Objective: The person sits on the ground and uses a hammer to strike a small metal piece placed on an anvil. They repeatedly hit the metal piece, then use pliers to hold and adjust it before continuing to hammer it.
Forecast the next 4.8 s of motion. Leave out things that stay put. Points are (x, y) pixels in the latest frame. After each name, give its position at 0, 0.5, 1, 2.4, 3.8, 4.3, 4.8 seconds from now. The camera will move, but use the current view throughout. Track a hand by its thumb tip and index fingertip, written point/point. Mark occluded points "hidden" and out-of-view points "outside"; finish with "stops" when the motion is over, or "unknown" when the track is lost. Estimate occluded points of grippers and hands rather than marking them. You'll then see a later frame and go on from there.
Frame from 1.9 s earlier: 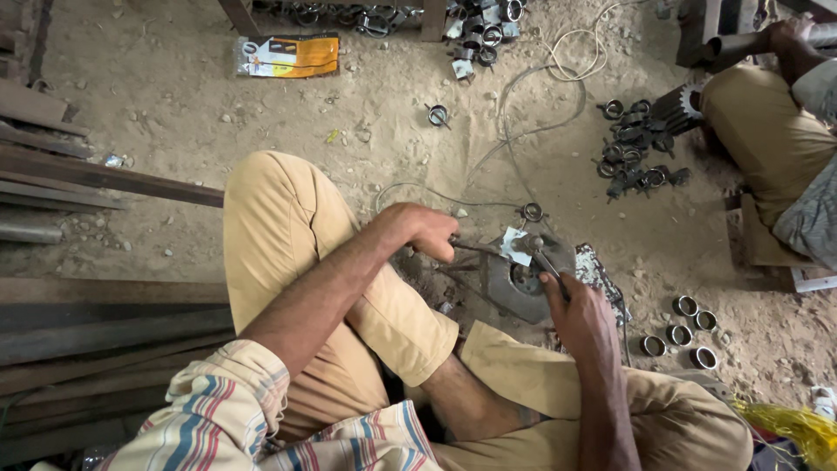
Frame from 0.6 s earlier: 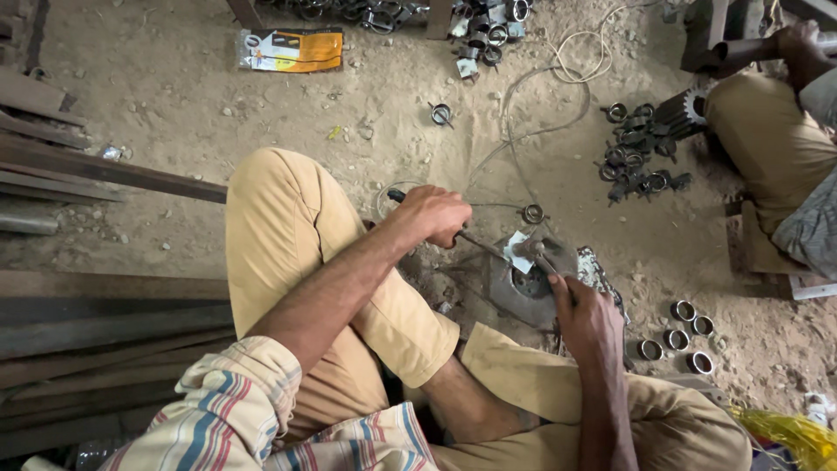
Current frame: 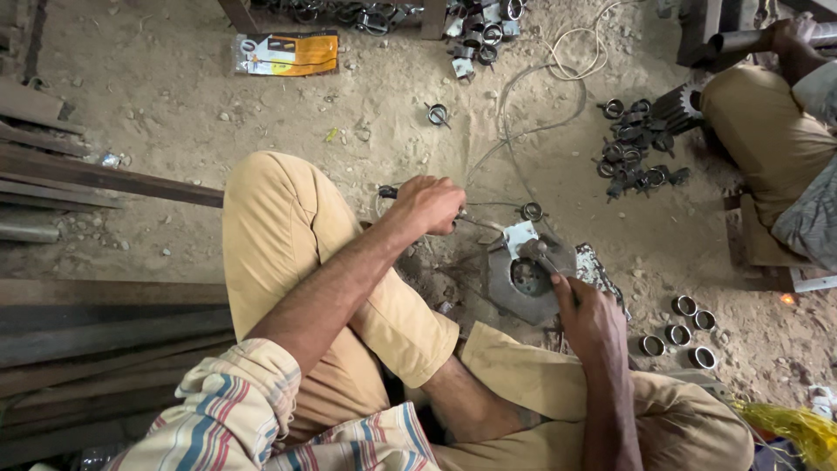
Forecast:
left hand: (433, 218)/(435, 217) (452, 220)/(443, 206) (457, 219)/(440, 209) (450, 225)/(437, 220) (451, 240)/(442, 233) (447, 238)/(441, 234) (456, 243)/(447, 234)

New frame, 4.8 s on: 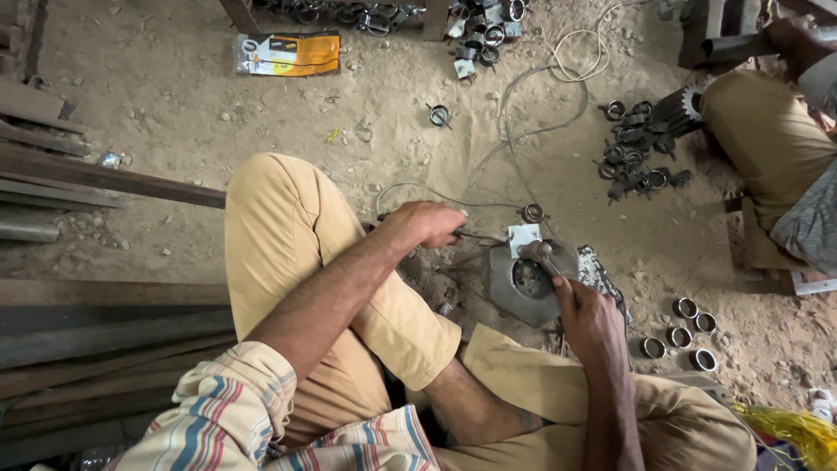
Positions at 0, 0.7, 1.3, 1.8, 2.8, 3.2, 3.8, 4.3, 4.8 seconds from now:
left hand: (458, 246)/(448, 237) (453, 239)/(445, 231) (453, 251)/(447, 238) (442, 239)/(445, 235) (447, 244)/(451, 238) (444, 244)/(447, 241) (448, 245)/(450, 242) (440, 249)/(444, 244) (452, 241)/(453, 237)

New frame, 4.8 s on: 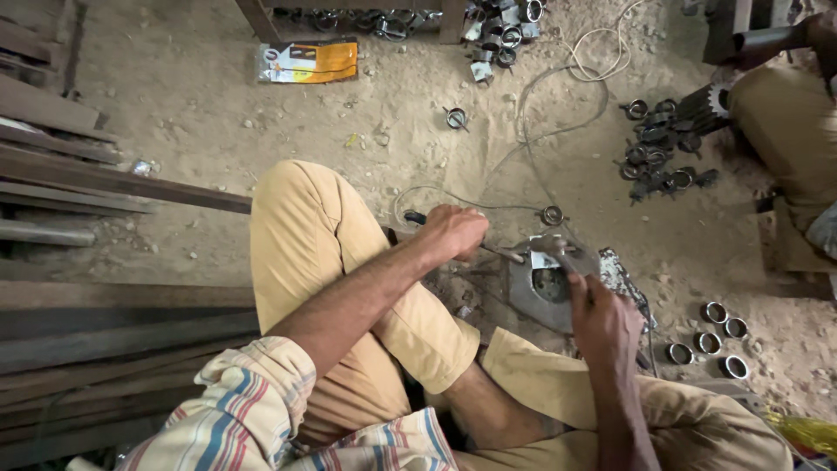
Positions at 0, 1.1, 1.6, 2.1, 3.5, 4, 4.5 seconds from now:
metal hammer: (565, 260) (561, 262) (585, 257) (605, 260) (573, 253) (563, 262) (569, 264)
long dark-handled pliers: (469, 241) (465, 238) (463, 238) (461, 236) (466, 239) (464, 240) (459, 223)
left hand: (468, 242)/(469, 238) (464, 241)/(468, 237) (456, 244)/(457, 242) (457, 242)/(460, 238) (462, 239)/(464, 238) (464, 246)/(466, 238) (463, 235)/(457, 225)
right hand: (575, 280)/(580, 301) (570, 273)/(574, 288) (589, 271)/(588, 294) (609, 272)/(596, 288) (583, 269)/(584, 287) (575, 276)/(576, 287) (578, 279)/(577, 289)

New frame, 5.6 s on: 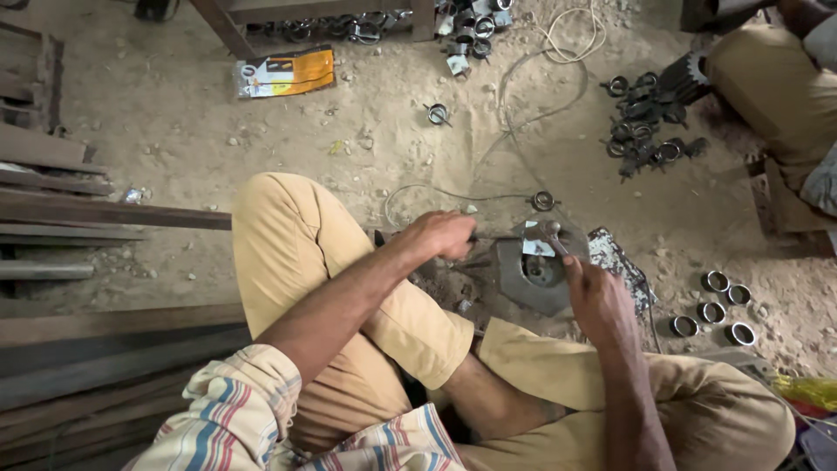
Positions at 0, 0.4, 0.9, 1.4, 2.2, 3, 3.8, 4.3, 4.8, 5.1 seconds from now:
metal hammer: (557, 246) (562, 244) (556, 247) (571, 247) (572, 248) (550, 253) (569, 256) (583, 254) stops
left hand: (468, 246)/(461, 238) (454, 237)/(453, 232) (455, 239)/(454, 234) (450, 235)/(455, 228) (446, 238)/(450, 231) (451, 235)/(452, 229) (448, 241)/(459, 227) (452, 235)/(452, 231) stops
right hand: (569, 258)/(572, 268) (576, 258)/(581, 271) (568, 258)/(579, 271) (579, 256)/(577, 270) (582, 257)/(581, 284) (574, 264)/(573, 267) (580, 271)/(579, 275) (592, 268)/(587, 273) (587, 262)/(577, 280) (592, 265)/(585, 281)

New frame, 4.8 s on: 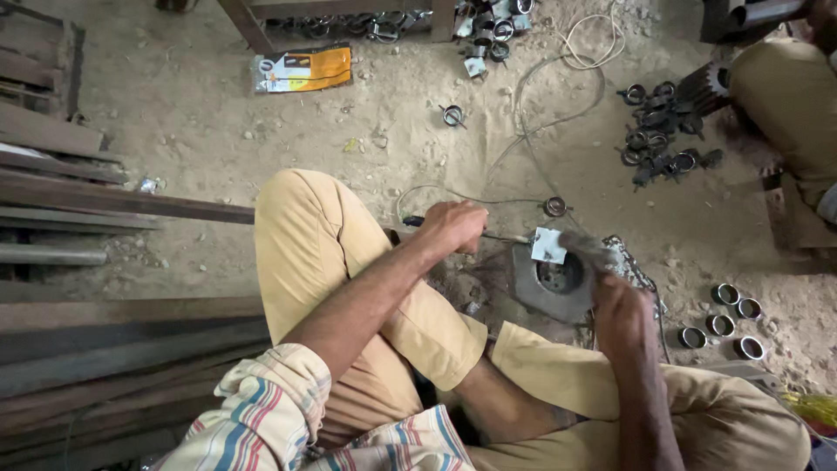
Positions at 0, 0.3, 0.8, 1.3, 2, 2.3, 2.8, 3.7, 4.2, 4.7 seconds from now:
metal hammer: (595, 259) (596, 262) (592, 262) (562, 265) (559, 267) (590, 268) (571, 266) (608, 263) (593, 265) (568, 269)
right hand: (606, 272)/(594, 289) (611, 274)/(602, 290) (598, 270)/(591, 286) (580, 273)/(579, 281) (583, 277)/(580, 287) (600, 276)/(586, 288) (593, 274)/(588, 300) (625, 277)/(614, 284) (605, 272)/(594, 290) (597, 275)/(592, 285)

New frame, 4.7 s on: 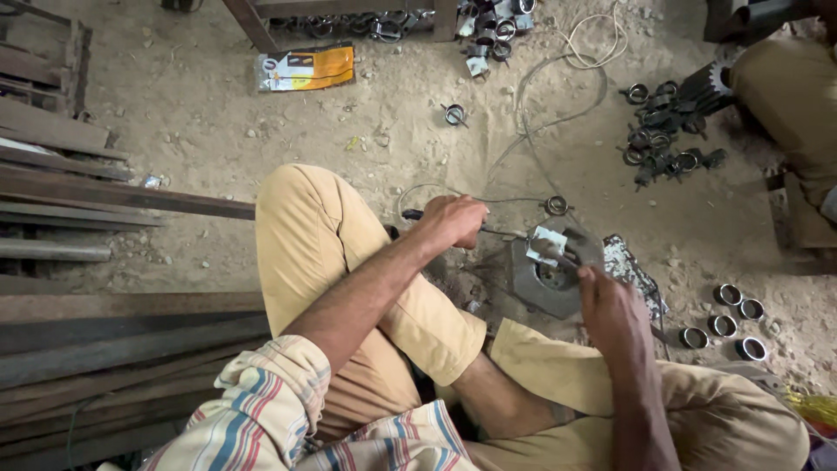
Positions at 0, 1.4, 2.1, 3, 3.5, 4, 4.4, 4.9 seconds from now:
metal hammer: (568, 263) (586, 260) (583, 270) (571, 270) (577, 280) (613, 271) (615, 282) (570, 271)
small silvery square metal piece: (547, 246) (542, 249) (540, 249) (542, 250) (541, 253) (539, 257) (539, 255) (533, 259)
right hand: (597, 270)/(591, 279) (602, 267)/(589, 290) (608, 263)/(597, 288) (599, 262)/(596, 283) (593, 264)/(596, 291) (638, 267)/(619, 268) (632, 265)/(609, 272) (602, 261)/(595, 278)

